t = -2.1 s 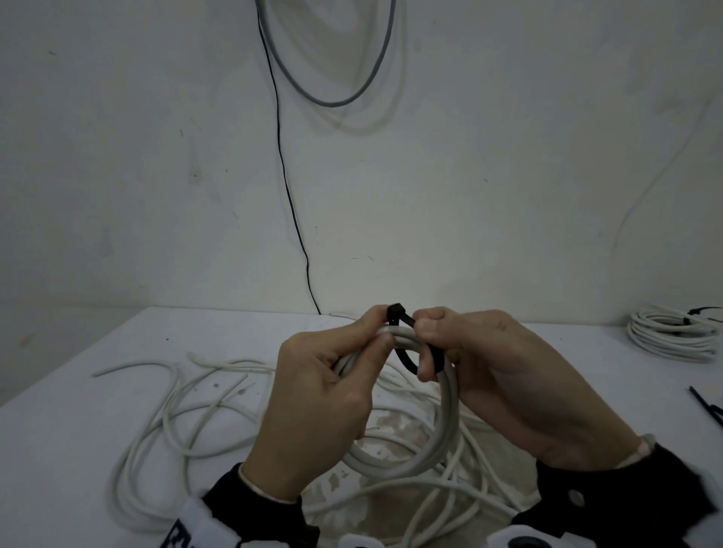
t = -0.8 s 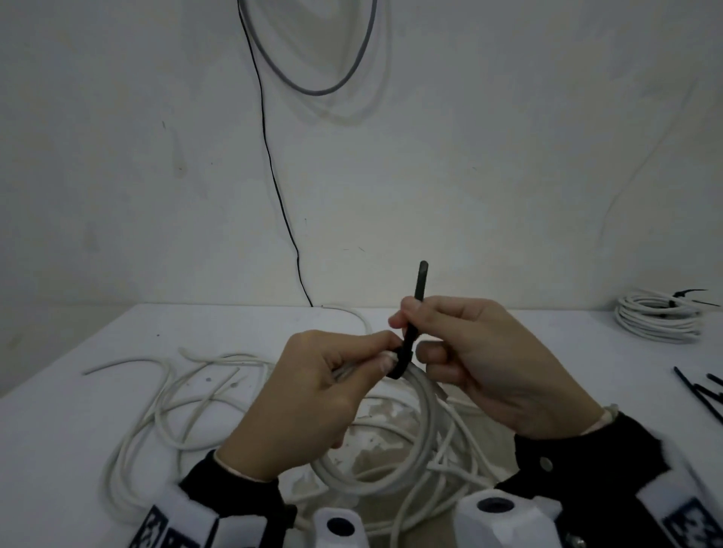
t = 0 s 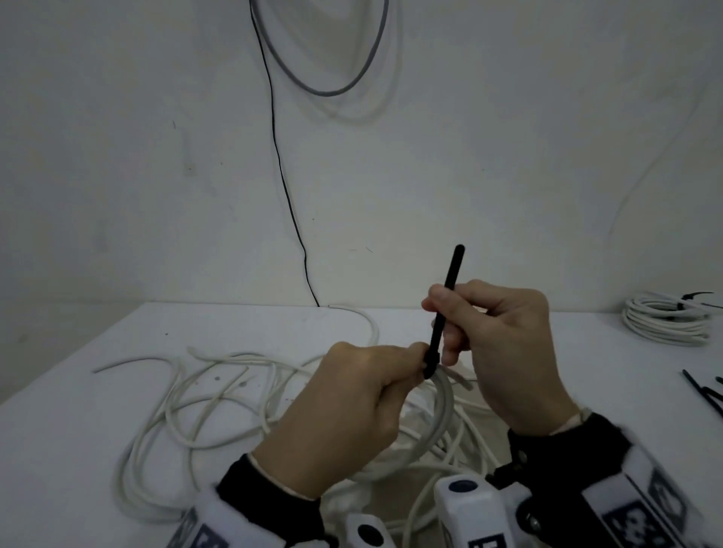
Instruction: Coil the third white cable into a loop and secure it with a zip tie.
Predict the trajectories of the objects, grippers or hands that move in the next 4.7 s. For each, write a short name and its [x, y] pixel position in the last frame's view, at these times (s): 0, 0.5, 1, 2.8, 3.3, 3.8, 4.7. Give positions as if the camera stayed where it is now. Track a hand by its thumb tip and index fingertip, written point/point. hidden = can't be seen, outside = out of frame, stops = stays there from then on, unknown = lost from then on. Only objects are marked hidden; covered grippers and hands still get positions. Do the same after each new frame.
white cable: [398, 423] [346, 370] [355, 349] hidden outside stops
black zip tie: [439, 322] [359, 272] [394, 263] hidden outside stops
white cable: hidden hidden hidden hidden hidden [272, 505] [417, 167]
left hand: [421, 362]/[434, 370] [355, 310]/[367, 307] [319, 277]/[326, 280] unknown
right hand: [432, 287]/[427, 314] [380, 322]/[374, 287] [400, 331]/[400, 358] unknown

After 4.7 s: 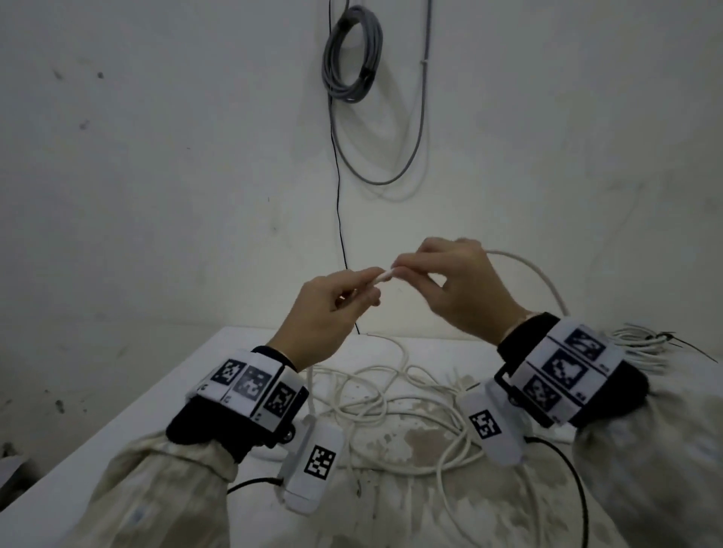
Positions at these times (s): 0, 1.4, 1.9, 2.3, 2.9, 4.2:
white cable: [452, 260] [350, 313] [404, 354] [418, 331] [419, 332] [415, 343]
left hand: [375, 287]/[392, 272] [367, 326]/[385, 282] [397, 308]/[398, 344] [394, 286]/[387, 329] [375, 282]/[383, 322] [365, 303]/[402, 328]
right hand: [395, 267]/[392, 272] [400, 324]/[400, 318] [412, 290]/[426, 323] [444, 269]/[445, 305] [456, 260]/[439, 275] [432, 284]/[459, 324]

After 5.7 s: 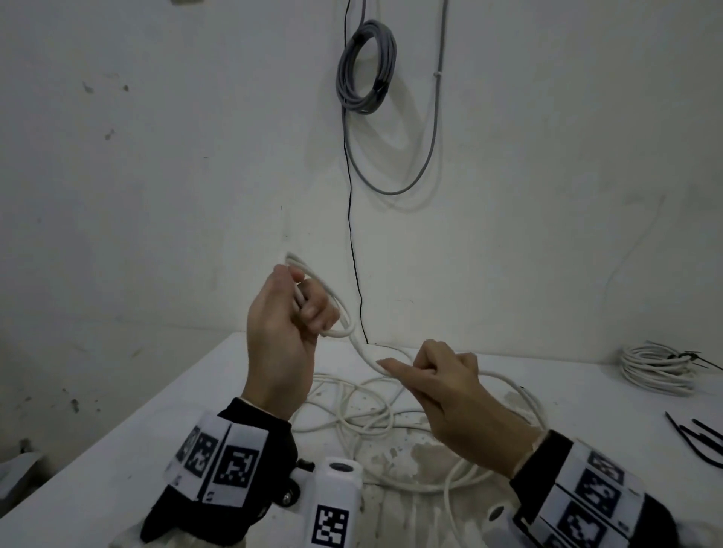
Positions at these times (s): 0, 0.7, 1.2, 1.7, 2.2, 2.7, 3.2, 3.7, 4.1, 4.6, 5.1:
white cable: [325, 305] [348, 286] [410, 334] [405, 357] [402, 349] [366, 335] [339, 348] [342, 321] [325, 324] [360, 347] [418, 397]
left hand: [283, 262]/[303, 283] [393, 298]/[374, 307] [409, 321]/[415, 352] [375, 292]/[380, 321] [368, 289]/[366, 325] [325, 284]/[334, 306] [315, 292]/[326, 317] [297, 279]/[313, 293] [278, 277]/[301, 292] [354, 283]/[372, 294] [378, 288]/[441, 363]
right hand: [414, 375]/[381, 357] [428, 330]/[413, 324] [431, 317]/[400, 303] [399, 378]/[419, 325] [430, 333]/[425, 302] [445, 358]/[435, 322] [464, 354]/[470, 361] [417, 400]/[412, 350] [416, 433]/[392, 407] [390, 378]/[403, 396] [410, 360]/[398, 337]

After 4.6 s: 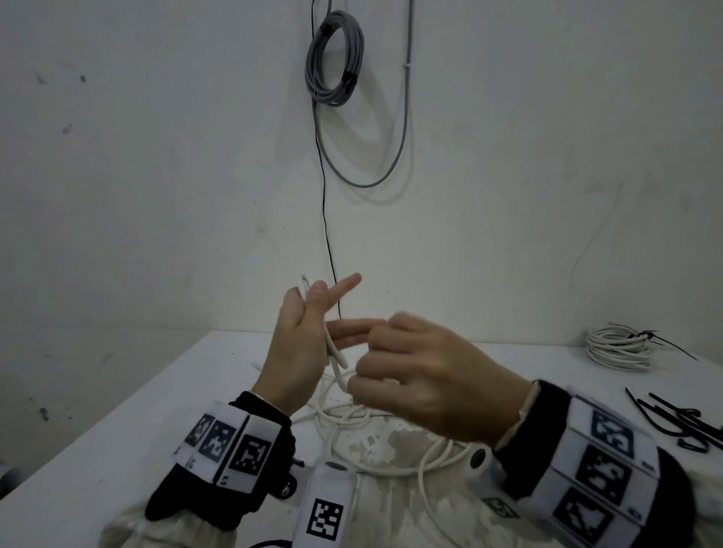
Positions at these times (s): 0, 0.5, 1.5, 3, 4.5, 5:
white cable: [328, 337] [384, 383] [432, 364] [545, 425] [439, 382] [437, 370]
black zip tie: hidden hidden hidden [688, 422] [460, 340] [444, 370]
left hand: [321, 275]/[341, 286] [343, 278]/[406, 349] [406, 301]/[415, 341] [531, 370]/[543, 369] [438, 338]/[447, 336] [429, 330]/[436, 326]
right hand: [356, 365]/[369, 382] [376, 347]/[365, 326] [457, 319]/[438, 333] [688, 427]/[684, 429] [490, 311]/[473, 302] [449, 338]/[436, 318]

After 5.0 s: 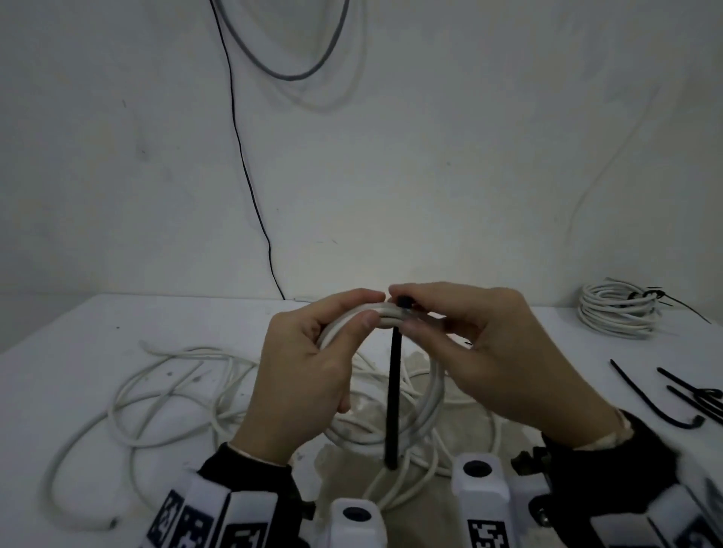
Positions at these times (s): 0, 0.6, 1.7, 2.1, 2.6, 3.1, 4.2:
white cable: [381, 379] [399, 392] [370, 375] [370, 375] [367, 389] [394, 425] [368, 414]
black zip tie: [394, 379] [400, 365] [370, 317] [378, 316] [390, 327] [426, 354] [416, 320]
left hand: [369, 308]/[383, 298] [381, 318]/[398, 297] [348, 297]/[371, 293] [356, 298]/[381, 292] [386, 317]/[412, 307] [419, 352]/[455, 339] [402, 351]/[426, 334]
right hand: [404, 322]/[384, 286] [392, 325]/[369, 305] [378, 311]/[384, 355] [380, 302]/[392, 350] [380, 303]/[383, 330] [435, 300]/[430, 314] [423, 289]/[400, 308]

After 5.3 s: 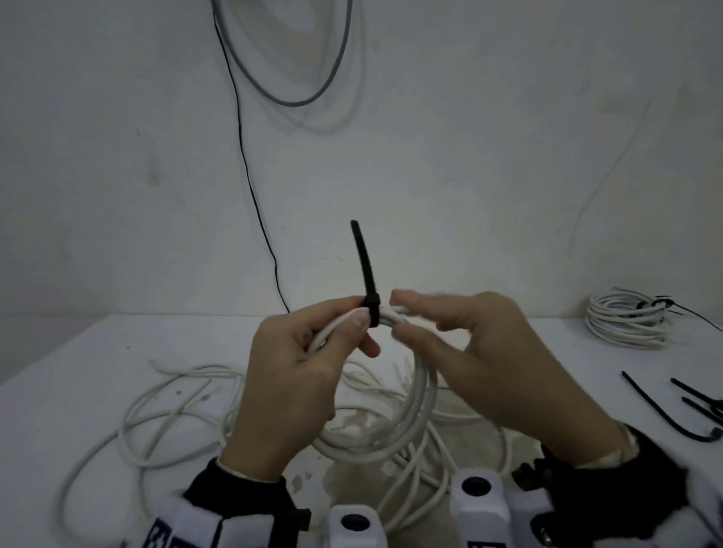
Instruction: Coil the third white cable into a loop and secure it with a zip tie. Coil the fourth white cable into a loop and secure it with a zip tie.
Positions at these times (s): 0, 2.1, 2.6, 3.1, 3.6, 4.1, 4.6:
white cable: [372, 384] hidden hidden [672, 314] stops
black zip tie: [369, 282] hidden hidden outside stops
white cable: hidden hidden hidden [312, 465] [256, 475] [264, 350] [277, 263]

